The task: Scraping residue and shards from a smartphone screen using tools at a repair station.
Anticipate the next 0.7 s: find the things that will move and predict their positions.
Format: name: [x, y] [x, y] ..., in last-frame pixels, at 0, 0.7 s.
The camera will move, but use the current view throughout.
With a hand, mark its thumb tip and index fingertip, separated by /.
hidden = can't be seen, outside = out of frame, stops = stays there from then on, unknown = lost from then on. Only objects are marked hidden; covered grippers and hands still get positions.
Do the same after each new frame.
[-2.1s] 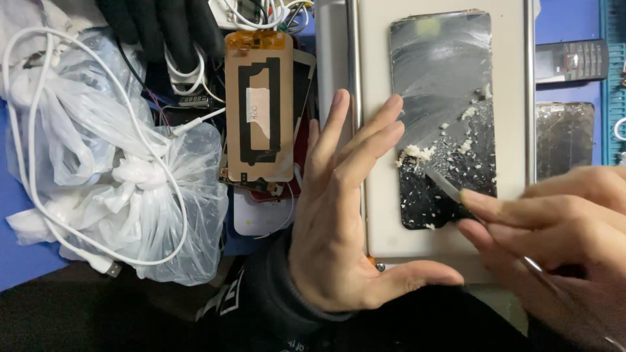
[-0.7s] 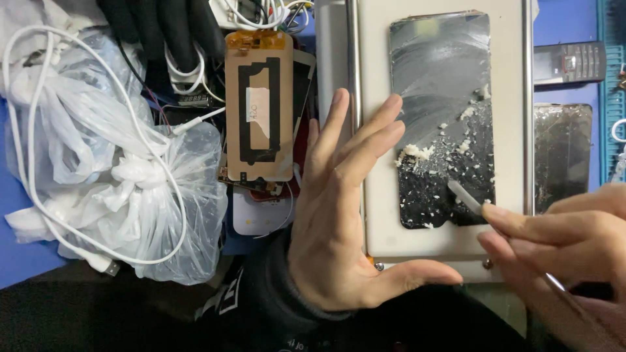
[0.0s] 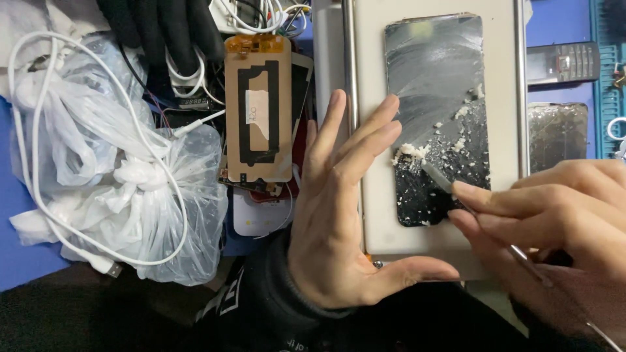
metal scraper blade tool: [509, 246] [523, 238]
right hand: [458, 219]/[490, 216] [499, 235]/[499, 226]

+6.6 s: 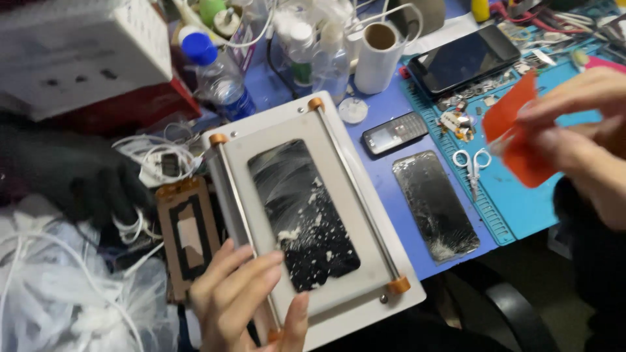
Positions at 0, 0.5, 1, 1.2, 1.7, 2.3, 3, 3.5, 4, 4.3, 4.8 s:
orange plastic card: [518, 129] [353, 323] [355, 342] [332, 321] [344, 234] [312, 243] [336, 240] [324, 233] [302, 240] [311, 243] [334, 243]
left hand: [307, 289]/[272, 270] outside/[305, 330] outside [281, 349]/[293, 346] [267, 301]/[244, 271] [288, 330]/[231, 255] [292, 317]/[226, 251] [298, 319]/[222, 249] [299, 318]/[219, 251] [301, 321]/[221, 250] [296, 312]/[219, 253]
right hand: [517, 145]/[508, 128] [423, 324]/[390, 312] outside/[365, 334] [350, 339]/[342, 314] [347, 263]/[331, 245] [318, 258]/[300, 244] [342, 259]/[322, 240] [333, 254]/[313, 237] [315, 255]/[284, 243] [319, 256]/[292, 244] [337, 258]/[322, 243]

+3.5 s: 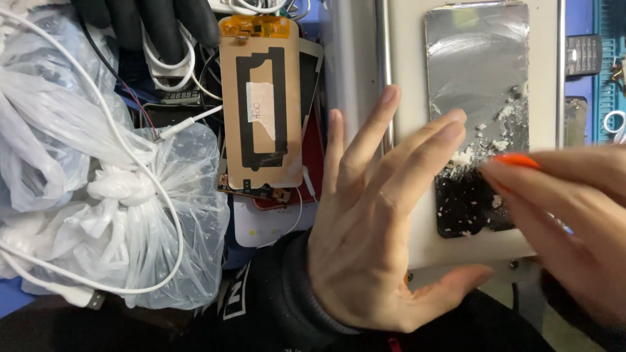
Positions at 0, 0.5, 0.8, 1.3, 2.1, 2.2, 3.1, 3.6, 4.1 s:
orange plastic card: [513, 163] [497, 165] [508, 173] [530, 184] [515, 193] [515, 195] [488, 180] [503, 184] [470, 167]
left hand: [492, 277]/[440, 143] [488, 275]/[435, 146] [491, 279]/[445, 146] [490, 267]/[434, 149] [487, 266]/[435, 148] [487, 267]/[437, 148] [483, 276]/[435, 146] [482, 270]/[425, 149] [486, 273]/[431, 149]
right hand: [501, 194]/[501, 165] [491, 191]/[477, 161] [494, 192]/[487, 166] [510, 201]/[520, 179] [525, 220]/[503, 186] [534, 211]/[501, 190] [528, 215]/[479, 170] [529, 218]/[492, 181] [525, 227]/[469, 164]

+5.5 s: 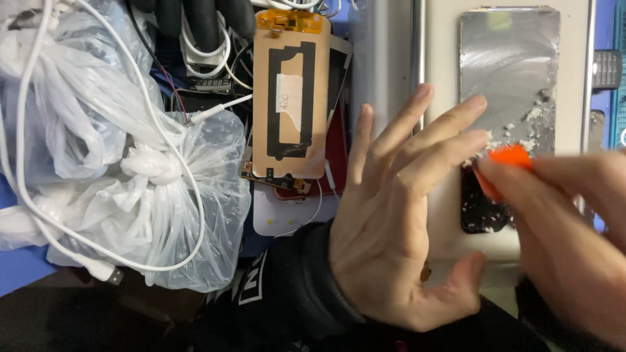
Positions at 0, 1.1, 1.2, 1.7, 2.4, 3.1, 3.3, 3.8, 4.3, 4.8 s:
orange plastic card: [504, 167] [511, 161] [497, 176] [510, 183] [511, 146] [564, 177] [530, 142] [573, 167] [530, 133] [531, 136]
left hand: [479, 246]/[460, 146] [463, 229]/[461, 139] [470, 226]/[466, 138] [469, 225]/[471, 130] [470, 225]/[467, 130] [481, 222]/[466, 133] [490, 228]/[470, 133] [489, 226]/[469, 136] [487, 223]/[468, 134] [484, 218]/[461, 129]
right hand: [509, 200]/[491, 172] [530, 234]/[510, 156] [524, 241]/[512, 159] [546, 223]/[515, 162] [551, 212]/[516, 138] [569, 210]/[554, 168] [576, 183]/[535, 132] [560, 212]/[541, 162] [565, 166]/[530, 129] [561, 166]/[530, 133]

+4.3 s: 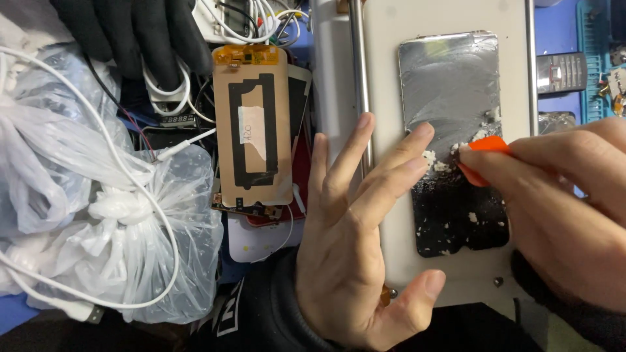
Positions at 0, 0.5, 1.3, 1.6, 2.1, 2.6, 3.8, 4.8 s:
orange plastic card: [484, 157] [487, 158] [481, 155] [491, 152] [485, 142] [498, 154] [490, 129] [529, 150]
left hand: [430, 261]/[400, 178] [428, 255]/[395, 172] [429, 256]/[396, 175] [432, 258]/[397, 173] [431, 257]/[394, 174] [429, 258]/[399, 179] [438, 264]/[404, 172] [453, 253]/[410, 155]
right hand: [522, 187]/[480, 155] [520, 186]/[483, 157] [510, 179]/[478, 155] [512, 188]/[483, 154] [508, 174]/[478, 144] [507, 170]/[485, 150] [519, 164]/[493, 125] [547, 211]/[543, 126]

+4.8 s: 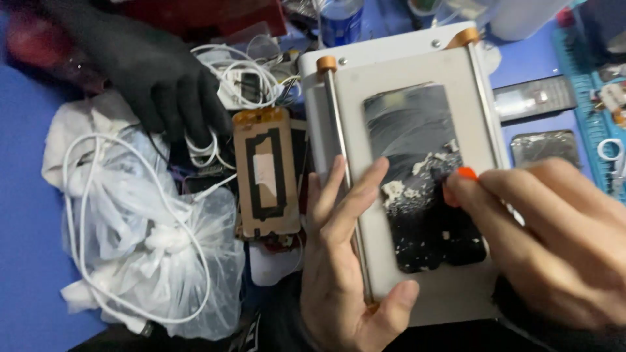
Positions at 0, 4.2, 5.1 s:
left hand: [402, 269]/[354, 194] [399, 283]/[351, 213] [402, 283]/[341, 217]

